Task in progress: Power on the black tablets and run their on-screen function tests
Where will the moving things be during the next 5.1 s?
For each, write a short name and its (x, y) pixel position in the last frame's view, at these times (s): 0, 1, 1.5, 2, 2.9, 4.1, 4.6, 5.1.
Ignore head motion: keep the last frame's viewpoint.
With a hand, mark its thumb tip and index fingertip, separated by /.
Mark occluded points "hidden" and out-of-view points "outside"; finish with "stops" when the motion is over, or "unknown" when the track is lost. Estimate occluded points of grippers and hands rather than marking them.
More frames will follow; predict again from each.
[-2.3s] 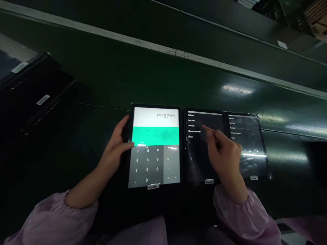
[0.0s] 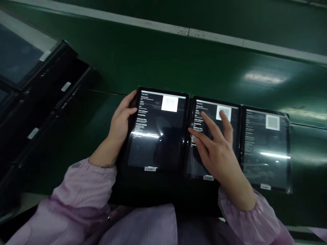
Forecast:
black tray of three tablets: (211, 142) hidden hidden hidden (210, 144) hidden hidden outside
right hand: (196, 137)/(188, 130) (276, 158)/(255, 154) (277, 131)/(260, 125) (241, 129)/(228, 121) (228, 136)/(215, 130) (311, 151)/(285, 137) (307, 232)/outside (225, 211)/(220, 219)

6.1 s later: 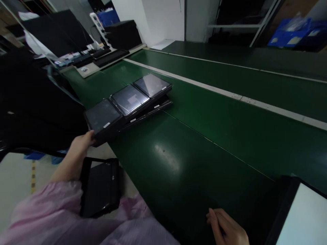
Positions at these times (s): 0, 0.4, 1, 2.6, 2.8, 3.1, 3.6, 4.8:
black tray of three tablets: (130, 101) (133, 100) (131, 97) (201, 169) (200, 166) (218, 196) (227, 200) (257, 216)
left hand: (97, 134)/(99, 134) (110, 129)/(114, 128) (109, 123)/(109, 120) unknown

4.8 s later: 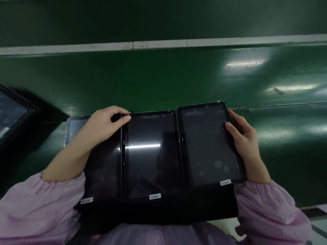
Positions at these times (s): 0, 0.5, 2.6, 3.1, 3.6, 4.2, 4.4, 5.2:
black tray of three tablets: (152, 157) (140, 157) (140, 157) (149, 145) (147, 145) (134, 151) (136, 150) (138, 149)
right hand: (224, 122)/(225, 110) (173, 140)/(173, 126) (223, 183)/(205, 167) (246, 156)/(237, 141) (238, 159)/(237, 145) (236, 166)/(242, 151) (234, 159)/(238, 149) (231, 156)/(234, 145)

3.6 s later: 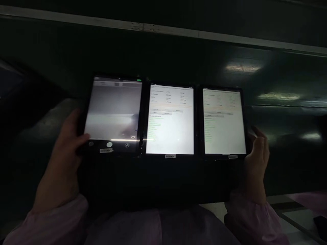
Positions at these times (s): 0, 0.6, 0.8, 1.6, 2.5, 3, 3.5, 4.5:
left hand: (90, 131)/(76, 107) (89, 124)/(65, 103) (90, 135)/(69, 108) (103, 136)/(78, 107) (97, 124)/(72, 106) (103, 122)/(66, 104) (100, 123)/(71, 105) (107, 138)/(74, 106)
right hand: (257, 133)/(249, 128) (258, 136)/(257, 130) (253, 133)/(253, 129) (251, 130)/(249, 126) (254, 132)/(249, 128) (255, 132)/(250, 125) (255, 131)/(247, 124) (220, 154)/(209, 150)

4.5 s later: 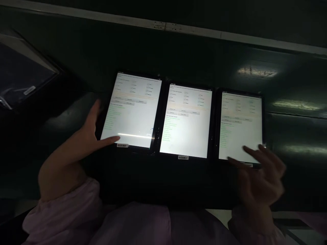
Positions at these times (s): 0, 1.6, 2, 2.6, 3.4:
right hand: (238, 163)/(226, 157) (197, 163)/(189, 158) (232, 156)/(217, 148) (183, 163)/(177, 155) (176, 154)/(170, 152)

